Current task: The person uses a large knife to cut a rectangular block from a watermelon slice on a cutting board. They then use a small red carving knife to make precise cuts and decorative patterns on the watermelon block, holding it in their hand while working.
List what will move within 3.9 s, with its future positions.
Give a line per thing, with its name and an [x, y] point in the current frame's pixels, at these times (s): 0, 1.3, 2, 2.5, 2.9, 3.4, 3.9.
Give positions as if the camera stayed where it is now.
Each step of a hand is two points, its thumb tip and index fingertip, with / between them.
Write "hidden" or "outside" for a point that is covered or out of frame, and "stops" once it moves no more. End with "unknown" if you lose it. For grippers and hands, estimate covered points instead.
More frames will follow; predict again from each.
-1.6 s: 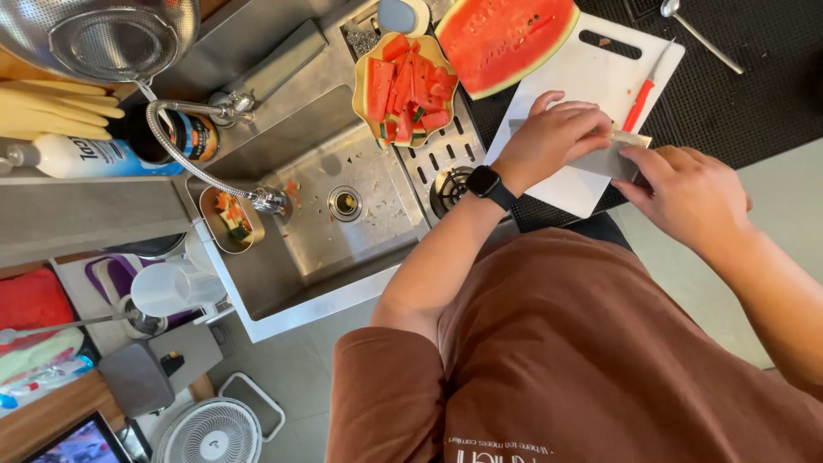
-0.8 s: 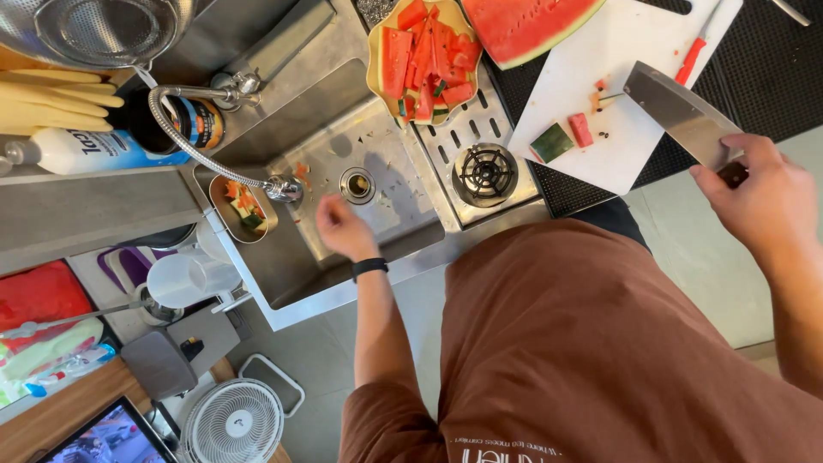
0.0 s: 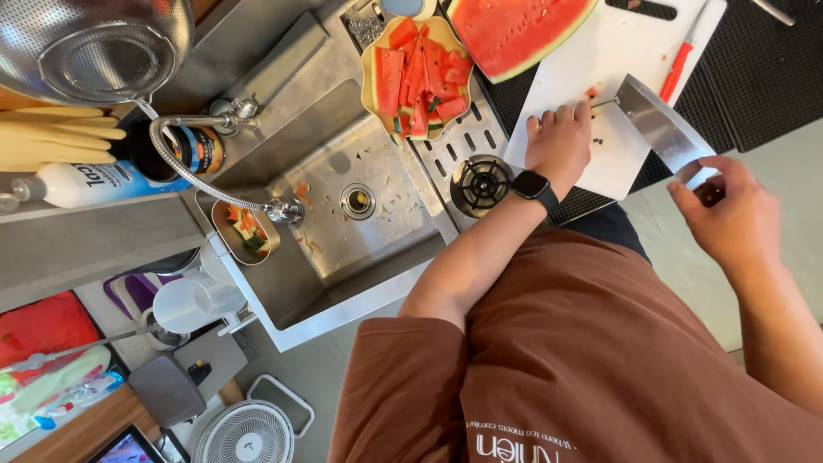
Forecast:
large cleaver with wooden handle: [664, 126] [645, 131] [606, 175] [600, 177] [597, 175] [598, 174] [612, 167]
left hand: [573, 139]/[580, 108] [516, 161]/[556, 125] [558, 172]/[536, 125] [556, 171]/[550, 132] [550, 172]/[543, 139] [551, 171]/[542, 141] [544, 155]/[531, 128]
right hand: [676, 186]/[687, 181] [654, 180]/[670, 167] [632, 224]/[632, 219] [624, 223]/[627, 224] [622, 223]/[626, 219] [624, 222]/[626, 217] [633, 218]/[636, 212]

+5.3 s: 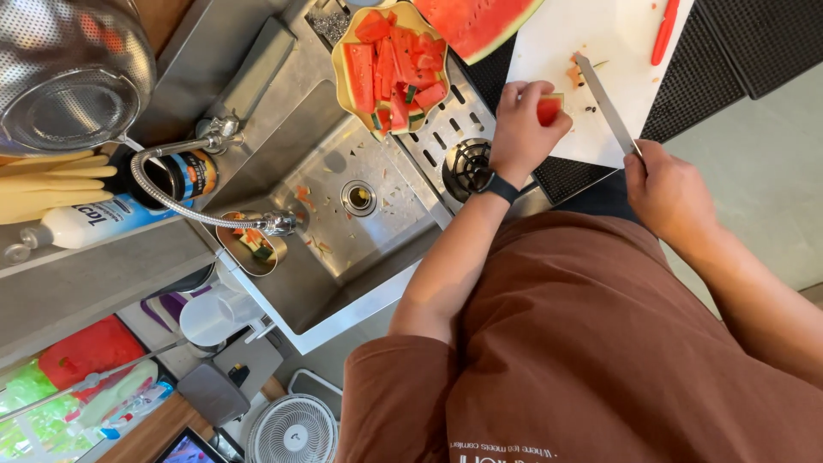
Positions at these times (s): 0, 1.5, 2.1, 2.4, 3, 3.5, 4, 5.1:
large cleaver with wooden handle: [610, 108] [569, 122] [563, 129] [560, 125] [566, 128] [583, 125] [552, 136] [548, 118]
rectangular watermelon block: [549, 109] [548, 123] [554, 122] [555, 122] [552, 120] [547, 126] [544, 125] [550, 121]
left hand: [560, 116]/[553, 91] [540, 119]/[535, 119] [548, 126]/[538, 123] [552, 125]/[540, 121] [550, 127]/[537, 123] [541, 134]/[535, 124] [542, 136]/[536, 133] [553, 128]/[538, 121]
right hand: [634, 161]/[636, 155] [597, 169]/[601, 156] [611, 186]/[604, 155] [615, 186]/[602, 153] [601, 178]/[603, 157] [614, 169]/[628, 177] [607, 193]/[594, 155] [601, 163]/[589, 141]

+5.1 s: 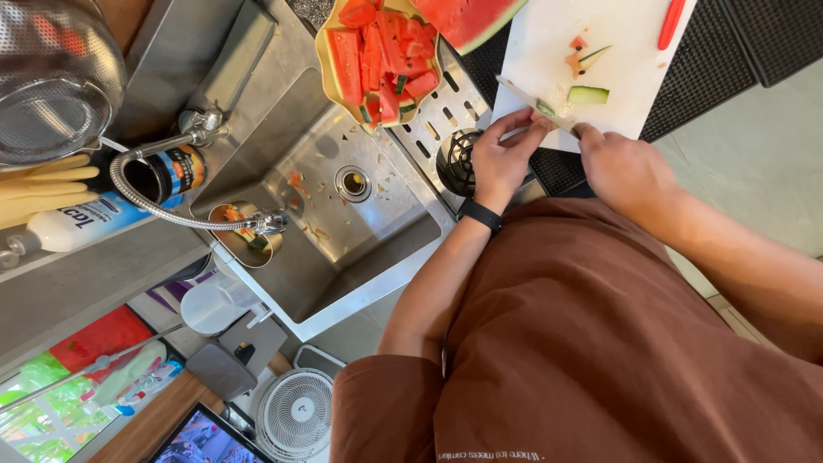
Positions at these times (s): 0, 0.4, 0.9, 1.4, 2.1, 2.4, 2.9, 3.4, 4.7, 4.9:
large cleaver with wooden handle: [543, 107] [549, 107] [574, 108] [576, 116] [547, 121] [550, 120] [543, 118] [574, 137] [560, 127] [558, 128]
rectangular watermelon block: [544, 113] [544, 116] [523, 131] [529, 109] [527, 112] [530, 109] [530, 110] [523, 115] [536, 120] [537, 122]
left hand: [546, 122]/[532, 112] [541, 127]/[533, 114] [526, 148]/[515, 121] [534, 125]/[521, 91] [533, 128]/[518, 96] [534, 127]/[518, 95] [534, 129]/[518, 97] [534, 129]/[496, 93] [544, 136]/[534, 99] [543, 137]/[532, 101]
right hand: [597, 156]/[586, 131] [586, 151]/[587, 134] [609, 158]/[615, 156] [609, 169]/[612, 153] [588, 172]/[592, 149] [590, 170]/[594, 151] [583, 160]/[594, 155] [616, 185]/[619, 180] [602, 178]/[599, 163] [597, 178]/[598, 168]

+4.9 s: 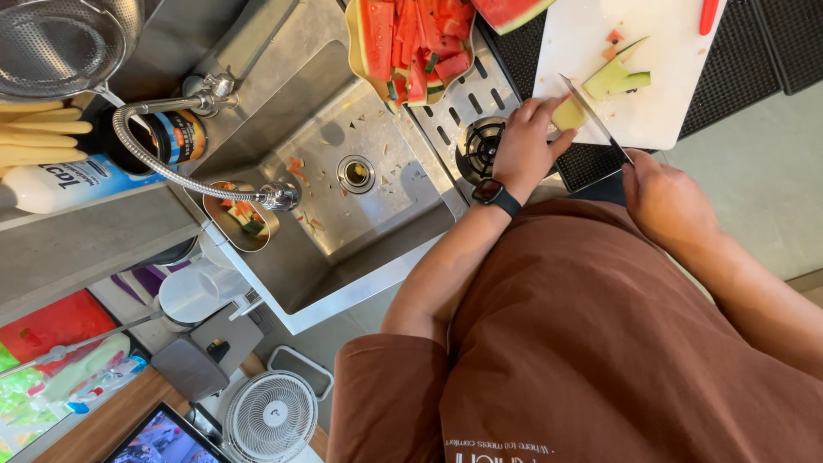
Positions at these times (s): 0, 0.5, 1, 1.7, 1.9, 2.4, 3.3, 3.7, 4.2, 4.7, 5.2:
large cleaver with wooden handle: [597, 118] [610, 133] [634, 119] [654, 92] [662, 65] [650, 19] [629, 54] stops
small red carving knife: [710, 14] [710, 14] [710, 14] [710, 14] [710, 14] [710, 14] [712, 32] [613, 198] [545, 269] [565, 253] [560, 245]
rectangular watermelon block: [568, 114] [572, 113] [575, 114] [557, 121] [556, 109] [545, 102] [533, 135] [530, 182] [522, 219] [538, 221] [535, 228]
left hand: [573, 130]/[567, 93] [573, 131]/[567, 96] [582, 126]/[581, 78] [556, 138]/[554, 110] [565, 124]/[548, 108] [542, 110]/[540, 90] [544, 173]/[522, 108] [536, 224]/[508, 164] [531, 272]/[495, 189] [547, 279]/[511, 185] [538, 281]/[510, 196]
right hand: [628, 173]/[627, 164] [641, 184]/[643, 180] [663, 177]/[661, 164] [671, 151]/[683, 128] [671, 130]/[696, 100] [654, 83]/[658, 70] [695, 62]/[696, 76] [645, 204]/[590, 153] [582, 273]/[558, 183] [597, 257]/[580, 166] [588, 247]/[576, 165]

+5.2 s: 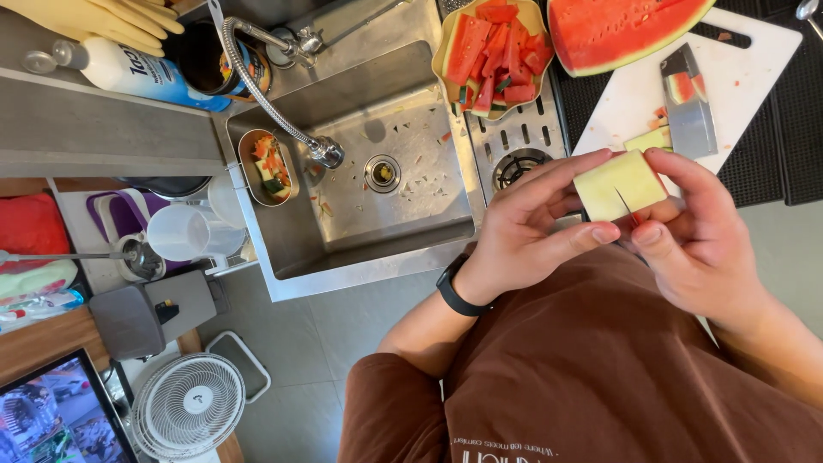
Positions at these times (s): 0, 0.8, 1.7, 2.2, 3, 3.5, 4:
small red carving knife: [630, 213] [638, 205] [631, 213] [628, 215] [632, 228] [630, 235] [668, 226]
rectangular watermelon block: [620, 186] [620, 180] [602, 181] [606, 182] [614, 194] [615, 202] [578, 176]
left hand: [608, 234]/[604, 156] [619, 217]/[592, 153] [591, 221]/[597, 138] [590, 222]/[593, 135] [612, 251]/[611, 150] [622, 268]/[617, 152] [577, 225]/[571, 144]
right hand: [646, 230]/[652, 160] [654, 225]/[648, 147] [653, 239]/[638, 167] [647, 243]/[641, 168] [644, 247]/[647, 184] [644, 253]/[653, 197] [687, 246]/[661, 169]

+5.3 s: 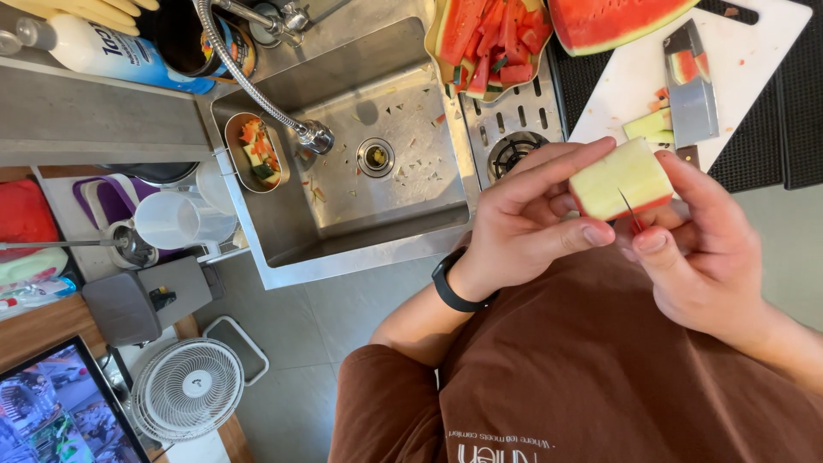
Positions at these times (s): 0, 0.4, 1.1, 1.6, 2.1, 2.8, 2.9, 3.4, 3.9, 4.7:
small red carving knife: [634, 217] [632, 223] [710, 211] [754, 162] [628, 205] [628, 213] [625, 213] [619, 213] [633, 227] [661, 208]
rectangular watermelon block: [621, 181] [621, 188] [595, 162] [597, 165] [599, 165] [603, 174] [601, 172] [600, 174] [610, 188] [631, 178]
left hand: [605, 236]/[601, 148] [614, 241]/[602, 155] [600, 201]/[575, 134] [569, 193]/[584, 116] [556, 168]/[598, 117] [584, 218]/[607, 121] [585, 214]/[605, 120] [584, 213]/[604, 123] [605, 243]/[611, 135] [629, 220]/[627, 121]
right hand: [647, 238]/[664, 157] [644, 236]/[667, 171] [677, 234]/[683, 152] [711, 164]/[678, 184] [653, 222]/[637, 151] [651, 236]/[646, 165] [650, 234]/[646, 163] [642, 231]/[639, 165] [648, 236]/[649, 180] [688, 222]/[663, 150]

